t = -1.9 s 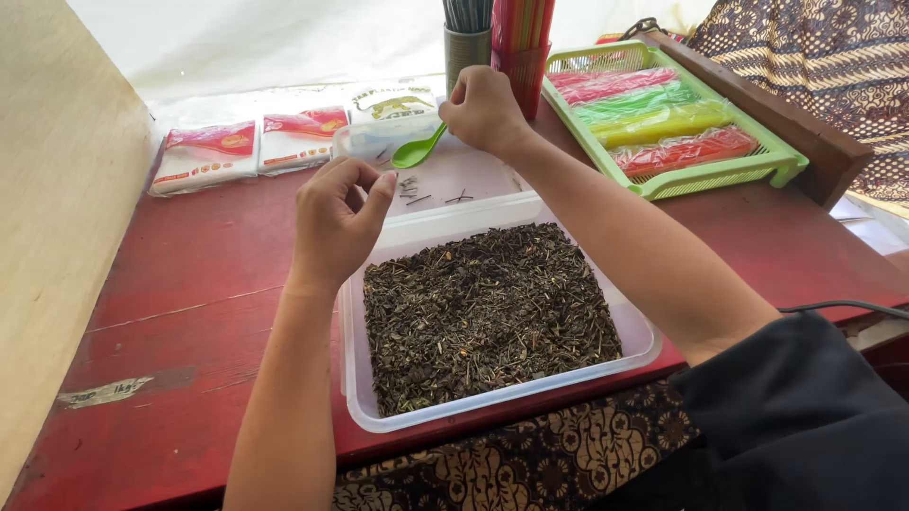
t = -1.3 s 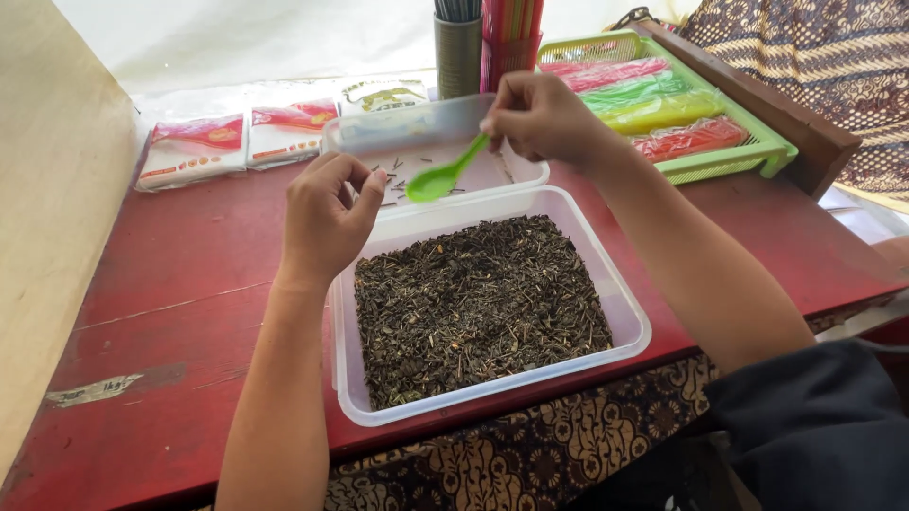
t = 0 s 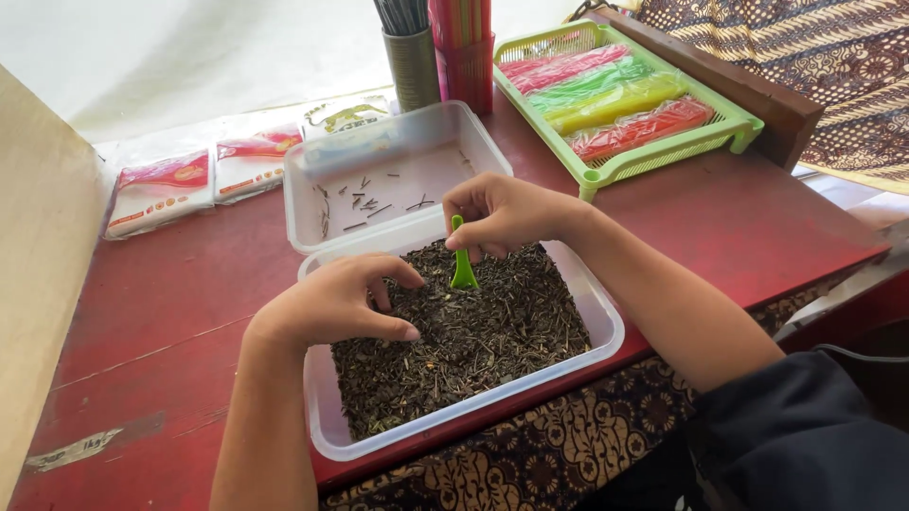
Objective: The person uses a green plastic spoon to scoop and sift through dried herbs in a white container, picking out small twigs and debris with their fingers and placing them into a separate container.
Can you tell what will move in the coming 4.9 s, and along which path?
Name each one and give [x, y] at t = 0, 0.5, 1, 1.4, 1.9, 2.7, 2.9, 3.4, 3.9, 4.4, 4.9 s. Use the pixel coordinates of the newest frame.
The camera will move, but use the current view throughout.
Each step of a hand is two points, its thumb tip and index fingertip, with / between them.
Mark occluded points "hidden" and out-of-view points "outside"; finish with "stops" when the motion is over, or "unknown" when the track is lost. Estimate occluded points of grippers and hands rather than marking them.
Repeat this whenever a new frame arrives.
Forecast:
green plastic spoon: [462, 261] [455, 218] [430, 241] [437, 245] [448, 262] [549, 302] [570, 310] [567, 302] [545, 312] [501, 297] [454, 289]
left hand: [410, 336]/[416, 290] [405, 334]/[411, 308] [406, 273]/[410, 257] [409, 262]/[409, 242] [404, 247]/[411, 251] [409, 258]/[411, 259] [411, 260]/[412, 257] [405, 252]/[410, 257] [405, 250]/[409, 260] [405, 245]/[409, 263] [403, 232]/[409, 264]
right hand: [447, 247]/[456, 244] [457, 195]/[464, 188] [460, 253]/[461, 250] [465, 257]/[461, 255] [475, 256]/[474, 246] [446, 254]/[462, 249] [486, 267]/[500, 262] [519, 298]/[534, 288] [491, 310]/[509, 300] [465, 275]/[480, 269] [445, 240]/[452, 244]

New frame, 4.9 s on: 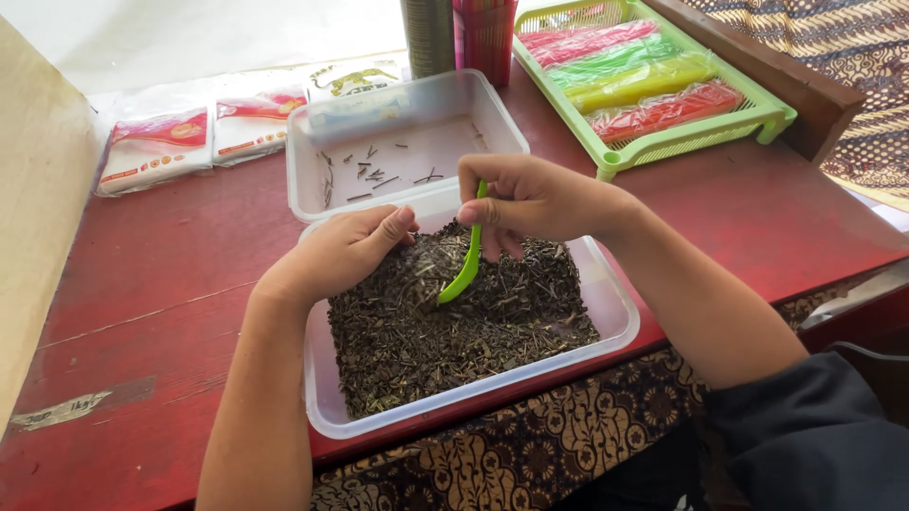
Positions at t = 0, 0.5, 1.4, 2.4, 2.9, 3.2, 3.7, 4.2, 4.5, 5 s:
green plastic spoon: [467, 267] [502, 271] [471, 264] [461, 273] [438, 256] [421, 241] [433, 257] [438, 247] [427, 254] [428, 237]
right hand: [461, 213]/[467, 218] [488, 210]/[499, 221] [470, 201]/[478, 216] [461, 233]/[464, 245] [461, 228]/[454, 227] [457, 213]/[443, 213] [469, 235]/[452, 236] [464, 207]/[456, 213] [460, 226]/[448, 225] [472, 190]/[463, 200]

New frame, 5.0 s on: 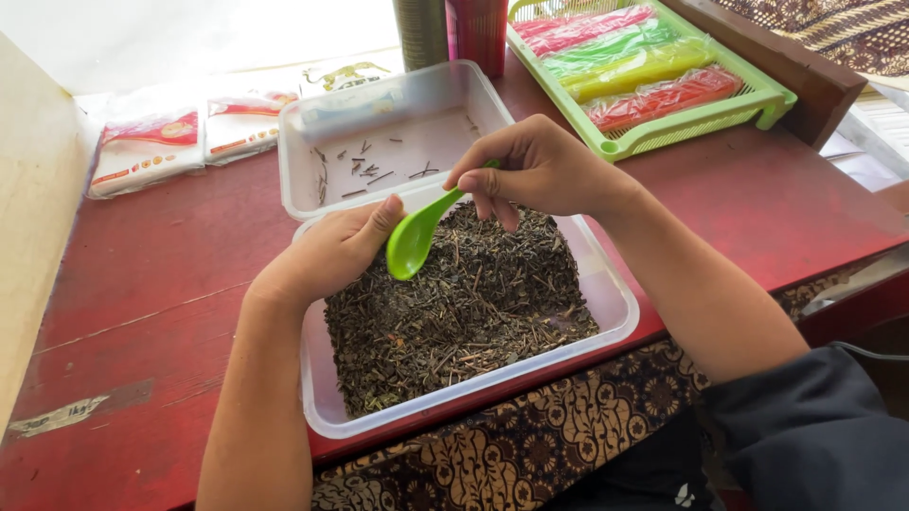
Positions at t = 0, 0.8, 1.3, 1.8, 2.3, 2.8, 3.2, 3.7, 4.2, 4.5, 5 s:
green plastic spoon: [419, 231] [429, 255] stops
small dried twig: hidden hidden [469, 288] [471, 196] [472, 185] [479, 176] [420, 279] stops
left hand: [399, 197]/[419, 221] [396, 200]/[386, 241] [381, 179]/[378, 219] [403, 249]/[404, 238] [390, 216]/[387, 221] stops
right hand: [463, 182]/[454, 192] [465, 198]/[466, 186] [483, 287]/[483, 282] [488, 205]/[474, 195] [479, 176]/[484, 175] [480, 178]/[486, 181] [507, 233]/[515, 231] [515, 214]/[514, 222] [525, 209]/[512, 210] [533, 215]/[515, 211] [532, 237]/[530, 236]

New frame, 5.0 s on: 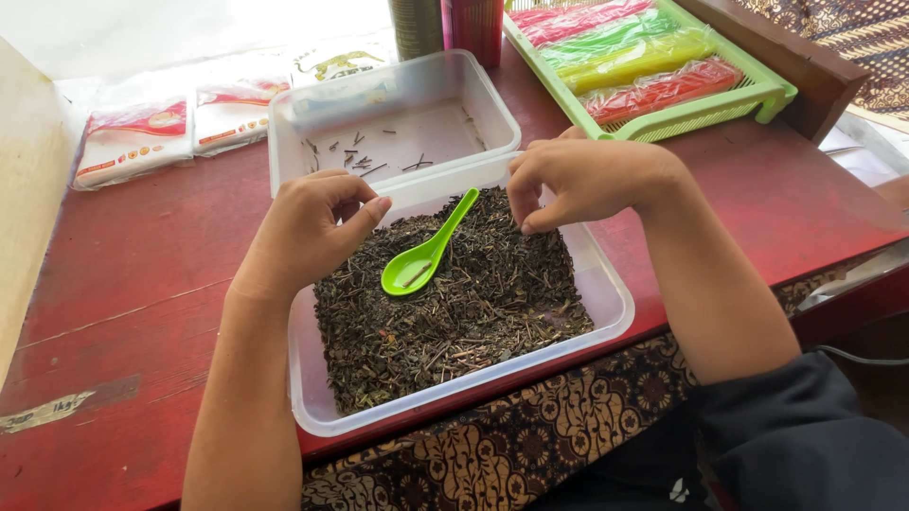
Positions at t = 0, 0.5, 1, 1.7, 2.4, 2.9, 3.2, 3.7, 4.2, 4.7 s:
small dried twig: hidden hidden hidden hidden [485, 184] [473, 166] [402, 276] stops
small dried twig: hidden hidden hidden hidden hidden hidden hidden hidden [509, 257] [485, 195]
right hand: [531, 233]/[529, 232] [509, 190]/[504, 188] [489, 179]/[495, 177] [506, 209]/[510, 211] [500, 184]/[505, 198] [480, 173]/[493, 192] [514, 248]/[516, 252] [527, 276]/[532, 272] [519, 255]/[509, 255] [483, 207]/[486, 197]

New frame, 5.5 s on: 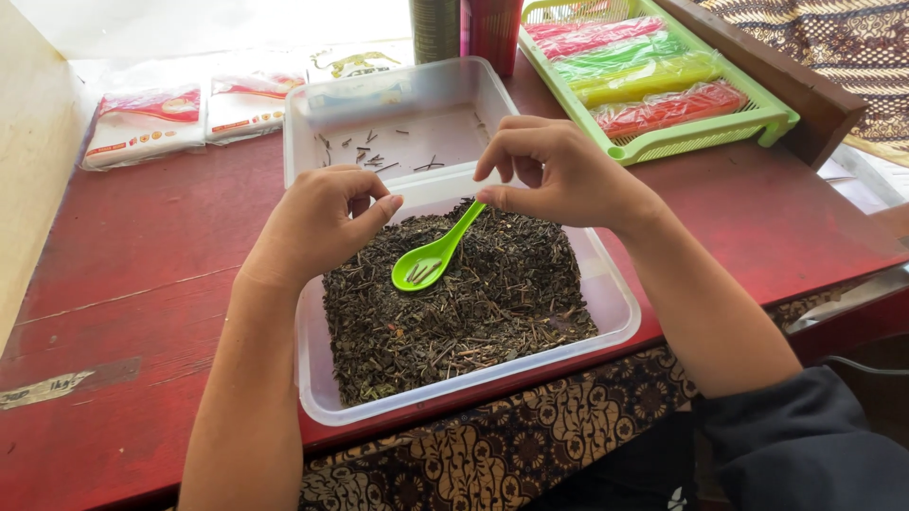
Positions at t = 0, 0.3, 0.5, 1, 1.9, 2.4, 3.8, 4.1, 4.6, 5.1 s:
small dried twig: hidden hidden hidden hidden [480, 208] [426, 265] [426, 265] [426, 265] hidden hidden
left hand: [394, 207]/[387, 214] [392, 204]/[384, 213] [393, 203]/[383, 213] [395, 206]/[387, 215] [392, 203]/[384, 214] [393, 203]/[383, 215] [374, 197]/[366, 207] [363, 179]/[352, 162] [366, 181]/[351, 137] [369, 184]/[356, 149]
right hand: [478, 197]/[487, 186] [482, 293]/[479, 284] [491, 298]/[477, 292] [495, 302]/[498, 293] [491, 181]/[494, 180] [511, 287]/[505, 282] [505, 245]/[506, 241] [513, 217]/[516, 215] [536, 190]/[550, 193] [505, 212]/[497, 207]

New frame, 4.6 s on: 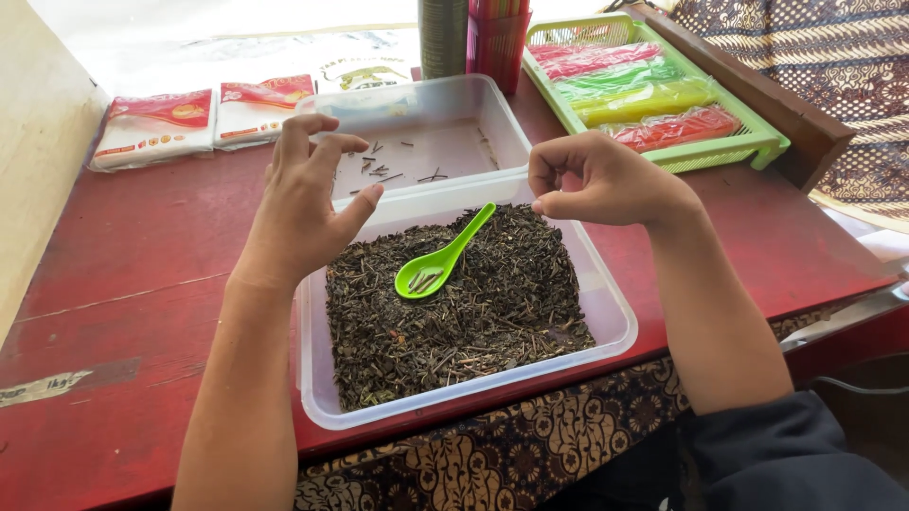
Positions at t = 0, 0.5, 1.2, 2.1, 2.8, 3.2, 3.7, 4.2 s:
small dried twig: hidden hidden hidden [494, 197] [430, 272] hidden hidden hidden
left hand: [375, 189]/[363, 147] [377, 193]/[367, 158] [379, 192]/[370, 180] [380, 192]/[372, 182] stops
right hand: [540, 204]/[553, 207] [508, 224]/[500, 219] [502, 219]/[508, 216] [493, 203]/[498, 196] [495, 211]/[492, 211] [492, 218]/[501, 213] [488, 220]/[498, 217] [494, 193]/[489, 194]

